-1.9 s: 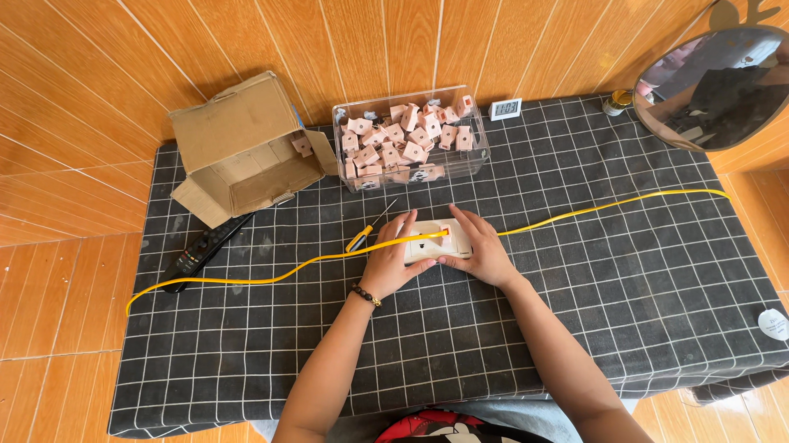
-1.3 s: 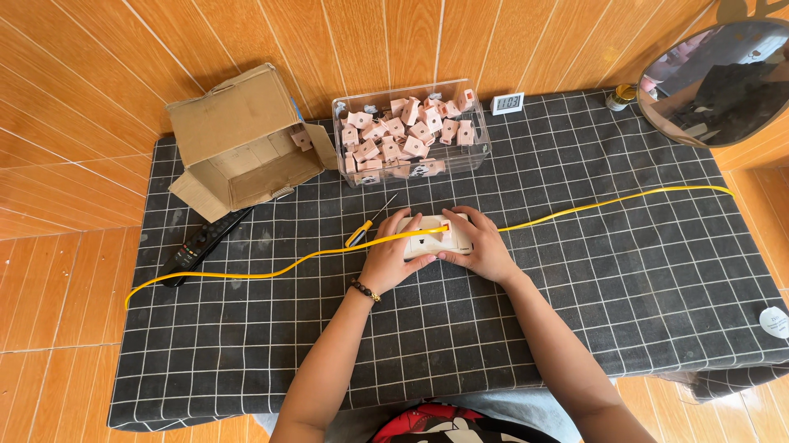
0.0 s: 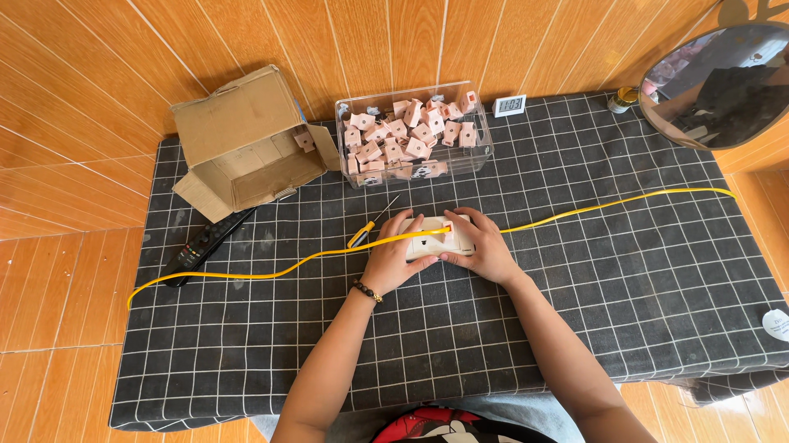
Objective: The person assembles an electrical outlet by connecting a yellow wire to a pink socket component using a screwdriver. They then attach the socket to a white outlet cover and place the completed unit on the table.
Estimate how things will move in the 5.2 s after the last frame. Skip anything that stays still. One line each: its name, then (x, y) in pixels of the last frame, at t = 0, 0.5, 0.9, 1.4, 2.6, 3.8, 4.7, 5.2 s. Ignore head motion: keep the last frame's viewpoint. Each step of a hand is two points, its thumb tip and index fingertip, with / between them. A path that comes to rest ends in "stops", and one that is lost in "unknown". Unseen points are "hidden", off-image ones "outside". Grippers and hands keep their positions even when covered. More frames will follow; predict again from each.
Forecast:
white power outlet box: (439, 236) (439, 237) (439, 236) (439, 236) (567, 183) (560, 189) stops
pink plug on yellow wire: (446, 230) (446, 230) (446, 230) (446, 230) (432, 232) (447, 215) (455, 210) (453, 212)
long yellow wire: (281, 273) (281, 273) (281, 273) (281, 273) (271, 265) (282, 268) (299, 269) (294, 267)
yellow-handled screwdriver: (365, 230) (365, 230) (365, 230) (365, 230) (365, 230) (365, 230) (386, 230) (405, 233)
left hand: (437, 258)/(422, 213) (436, 257)/(418, 205) (436, 258)/(422, 215) (437, 258)/(415, 204) (427, 242)/(426, 225) (435, 265)/(436, 241) (394, 233)/(390, 220) (404, 238)/(408, 229)
right hand: (440, 260)/(445, 211) (439, 259)/(447, 209) (440, 259)/(446, 211) (439, 258)/(452, 202) (543, 193)/(598, 180) (456, 205)/(439, 191) (467, 198)/(442, 189) (465, 201)/(443, 192)

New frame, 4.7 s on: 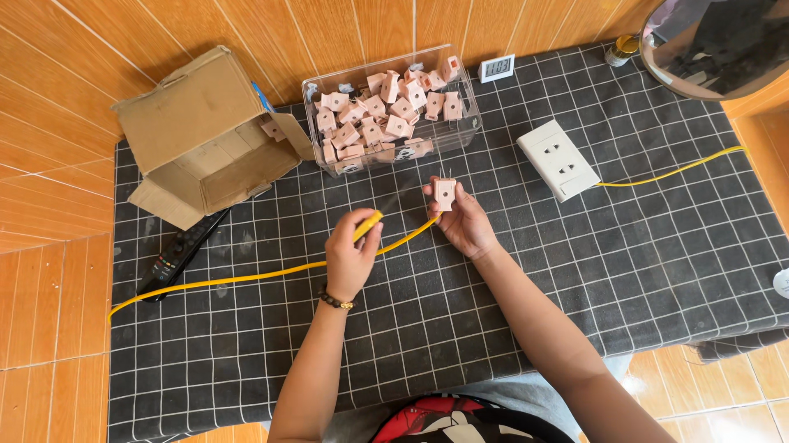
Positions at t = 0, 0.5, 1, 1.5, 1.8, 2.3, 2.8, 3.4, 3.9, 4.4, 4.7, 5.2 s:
yellow-handled screwdriver: (370, 223) (390, 226) (393, 225) (388, 228) (385, 228) (384, 229) (390, 230) (386, 229) (386, 233) (381, 228) stops
left hand: (379, 225)/(373, 212) (389, 231)/(393, 222) (390, 232)/(395, 219) (388, 229)/(392, 218) (369, 220)/(379, 216) (372, 223)/(384, 222) (393, 236)/(389, 210) (377, 219)/(388, 220) (374, 221)/(387, 220) (390, 228)/(385, 207) (373, 219)/(381, 219) (388, 226)/(387, 214)
right hand: (456, 180)/(428, 171) (453, 183)/(429, 174) (449, 191)/(433, 177) (444, 197)/(437, 180) (439, 203)/(436, 182) (437, 202)/(433, 183) (443, 198)/(441, 182) (436, 202)/(436, 183) (433, 200)/(434, 183) stops

